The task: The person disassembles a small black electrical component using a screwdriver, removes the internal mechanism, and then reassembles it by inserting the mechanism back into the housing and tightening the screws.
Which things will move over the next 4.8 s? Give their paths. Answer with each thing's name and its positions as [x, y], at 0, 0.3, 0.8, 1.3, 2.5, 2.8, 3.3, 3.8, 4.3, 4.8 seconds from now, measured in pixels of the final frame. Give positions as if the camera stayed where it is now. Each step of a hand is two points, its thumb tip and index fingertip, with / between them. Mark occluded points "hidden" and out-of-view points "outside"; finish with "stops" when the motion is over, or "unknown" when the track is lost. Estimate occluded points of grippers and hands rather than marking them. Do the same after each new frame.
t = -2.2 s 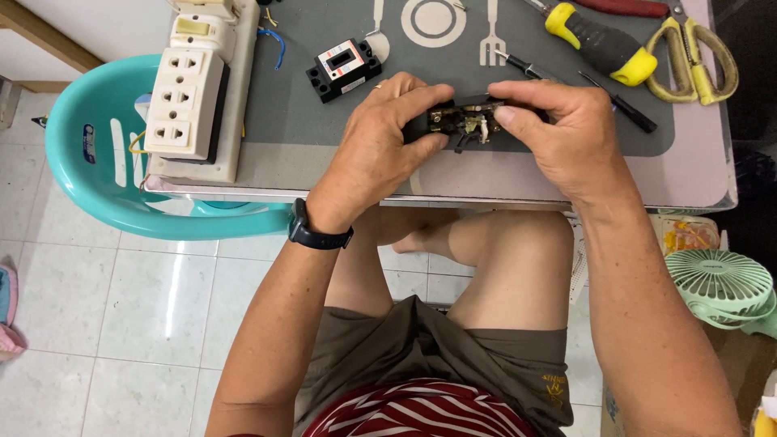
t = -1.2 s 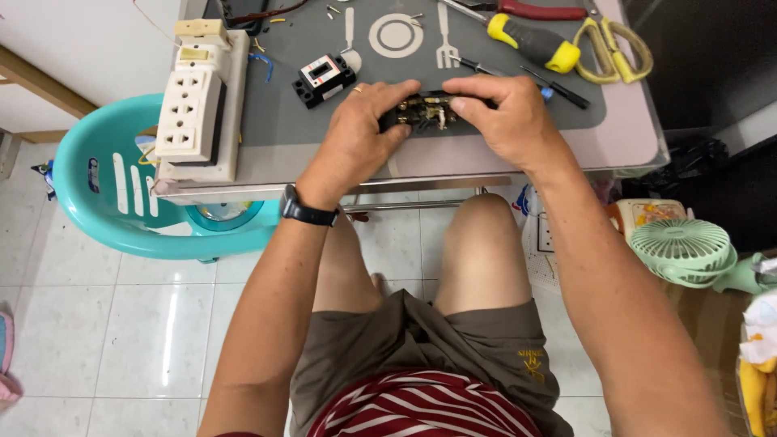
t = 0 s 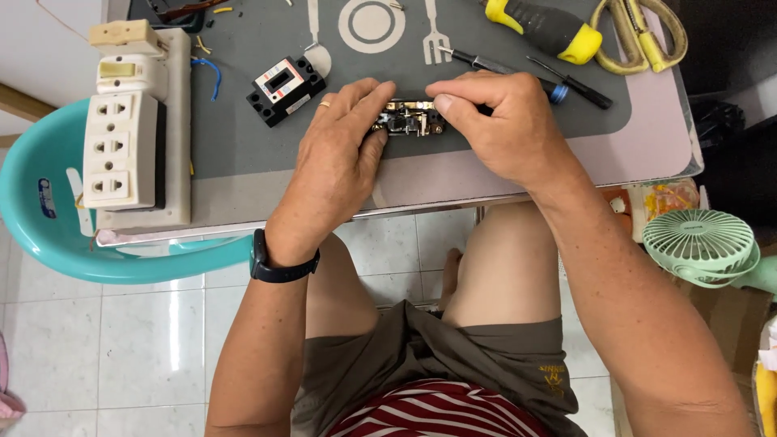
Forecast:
black circuit breaker base with metal mechanism: [410, 119] [410, 118] [411, 120] [411, 120] [413, 117] [408, 121] [417, 116] [421, 116] [409, 133] [404, 137]
left hand: [376, 131]/[391, 86] [378, 132]/[388, 82] [382, 140]/[391, 91] [380, 148]/[382, 88] [393, 141]/[390, 75] [396, 144]/[399, 90] [418, 120]/[410, 99] [422, 125]/[408, 105] [387, 149]/[403, 107] [386, 145]/[410, 105]
right hand: [443, 100]/[427, 93] [442, 99]/[426, 95] [442, 95]/[430, 90] [454, 95]/[436, 95] [486, 118]/[438, 85] [438, 123]/[438, 94] [439, 123]/[438, 94] [438, 123]/[439, 97] [448, 116]/[442, 127] [445, 121]/[440, 133]

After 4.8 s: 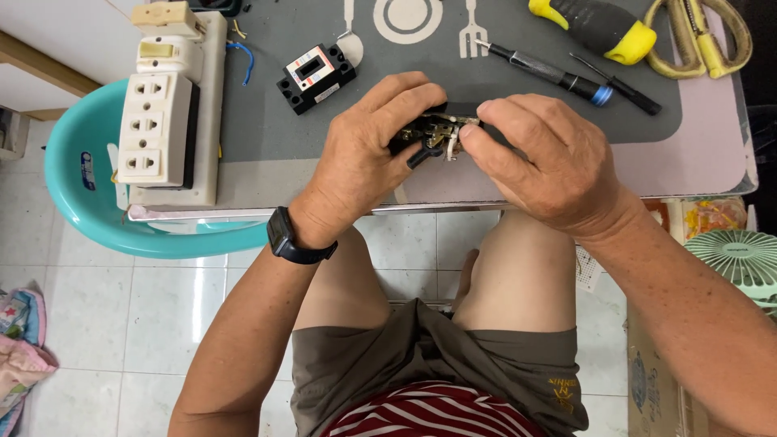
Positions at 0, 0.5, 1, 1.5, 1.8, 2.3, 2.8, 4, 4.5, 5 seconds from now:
black circuit breaker base with metal mechanism: [433, 131] [437, 126] [438, 127] [440, 125] [444, 119] [446, 116] [445, 121] [448, 122] stops
left hand: [414, 139]/[442, 97] [439, 134]/[444, 90] [427, 133]/[441, 92] [437, 149]/[444, 89] [444, 145]/[443, 87] [448, 144]/[441, 103] [445, 141]/[438, 121] [447, 145]/[454, 109] [448, 154]/[459, 116] [443, 145]/[448, 76]
right hand: [478, 117]/[472, 129] [483, 110]/[476, 120] [483, 113]/[475, 127] [465, 124]/[476, 101] [468, 124]/[478, 94] [473, 128]/[481, 93] [468, 133]/[478, 93] [473, 136]/[480, 97] [488, 113]/[486, 109] [485, 116]/[469, 104]

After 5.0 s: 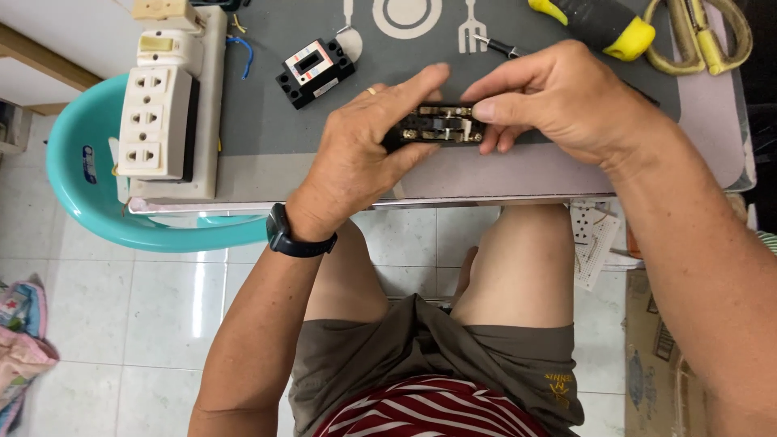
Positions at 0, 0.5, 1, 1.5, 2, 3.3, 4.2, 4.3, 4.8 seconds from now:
left hand: [436, 142]/[439, 73] [433, 149]/[427, 53] [431, 146]/[427, 54] [430, 143]/[428, 59] [430, 146]/[435, 68] [430, 149]/[435, 70] stops
right hand: [477, 113]/[462, 101] [472, 102]/[463, 97] [470, 97]/[462, 90] [481, 85]/[464, 93] [472, 98]/[463, 86] [469, 102]/[466, 94] [472, 106]/[467, 109] [477, 107]/[466, 110] [520, 114]/[478, 109]

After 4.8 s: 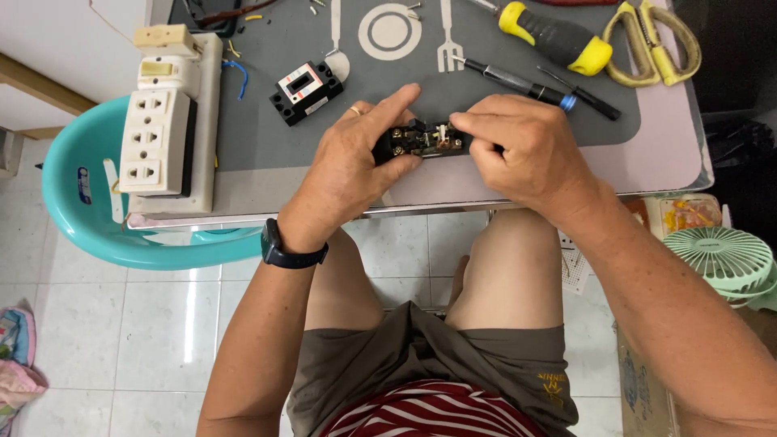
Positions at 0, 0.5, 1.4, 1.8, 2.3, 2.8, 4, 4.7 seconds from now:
black circuit breaker cover with white label: [305, 91] [305, 91] [367, 98] [386, 100] [404, 105] [417, 117] [426, 130] [425, 130]
left hand: [412, 162]/[416, 90] [381, 151]/[363, 91] [354, 128]/[333, 61] [376, 137]/[346, 60] [389, 139]/[373, 64] [403, 146]/[401, 71] [426, 152]/[450, 104] [418, 161]/[421, 84]
right hand: [494, 123]/[456, 119] [494, 118]/[458, 116] [475, 128]/[464, 84] [452, 164]/[451, 73] [457, 151]/[454, 71] [457, 151]/[455, 71] [463, 156]/[454, 73] [461, 151]/[455, 110]

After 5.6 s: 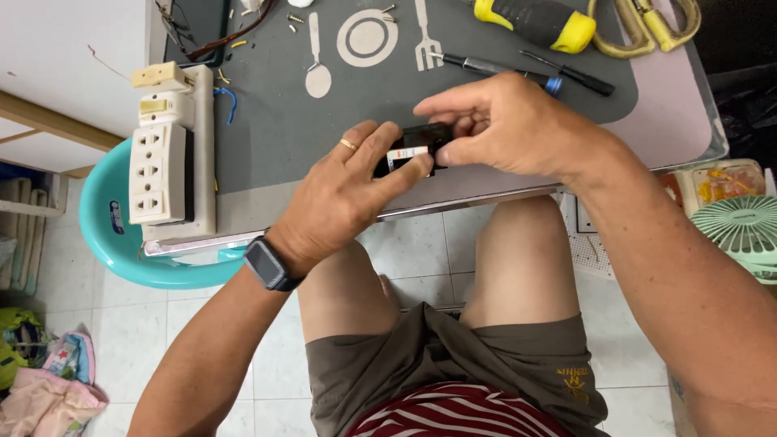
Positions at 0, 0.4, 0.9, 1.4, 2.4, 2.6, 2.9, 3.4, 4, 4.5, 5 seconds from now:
black circuit breaker base with metal mechanism: [419, 137] [406, 141] [401, 145] [401, 147] [417, 140] [415, 141] [429, 113] [435, 123] [440, 127] [429, 120] [407, 149]
black circuit breaker cover with white label: [408, 158] [404, 164] [399, 166] [399, 168] [416, 163] [413, 161] [409, 143] [415, 128] [421, 108] [422, 103] [405, 132]
left hand: [397, 162]/[420, 160] [406, 193]/[384, 104] [418, 179]/[401, 130] [421, 181]/[403, 130] [421, 177]/[416, 117] [423, 180]/[415, 121] [434, 170]/[415, 95] [439, 154]/[431, 116] [434, 142]/[423, 83] [415, 133]/[419, 84] [395, 157]/[419, 94]
right hand: [443, 159]/[416, 110] [450, 157]/[422, 113] [440, 153]/[421, 125] [429, 148]/[418, 128] [405, 159]/[427, 123] [408, 151]/[427, 129] [434, 121]/[439, 114] [444, 110]/[422, 100] [443, 83]/[460, 107] [447, 68]/[444, 98] [427, 149]/[455, 131]

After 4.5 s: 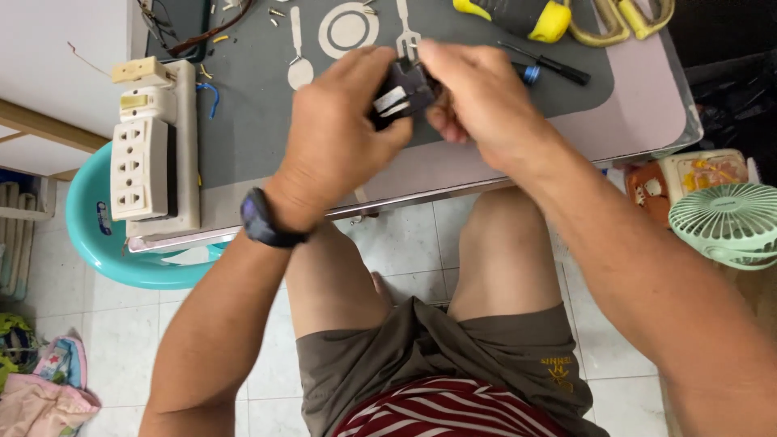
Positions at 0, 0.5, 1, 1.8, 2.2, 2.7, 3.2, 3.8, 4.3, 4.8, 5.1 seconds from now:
black circuit breaker base with metal mechanism: [407, 108] [388, 139] [386, 129] [391, 134] [391, 132] [387, 131] [387, 137] [399, 134] [394, 107] [388, 119] [391, 125]
black circuit breaker cover with white label: [399, 91] [385, 122] [384, 114] [380, 118] [379, 114] [376, 113] [377, 120] [387, 125] [390, 128] [382, 139] [386, 144]
left hand: [393, 122]/[395, 72] [375, 146]/[396, 83] [370, 132]/[391, 80] [382, 148]/[377, 82] [384, 138]/[380, 85] [379, 137]/[368, 79] [381, 147]/[386, 113] [383, 144]/[395, 102] [399, 151]/[383, 87] [399, 154]/[395, 103] [401, 156]/[398, 107]
right hand: [423, 56]/[422, 86] [408, 139]/[434, 120] [411, 121]/[420, 100] [413, 143]/[416, 115] [411, 143]/[413, 119] [415, 135]/[410, 107] [415, 141]/[405, 109] [409, 136]/[412, 90] [417, 135]/[410, 100] [400, 145]/[409, 107] [404, 142]/[415, 116]

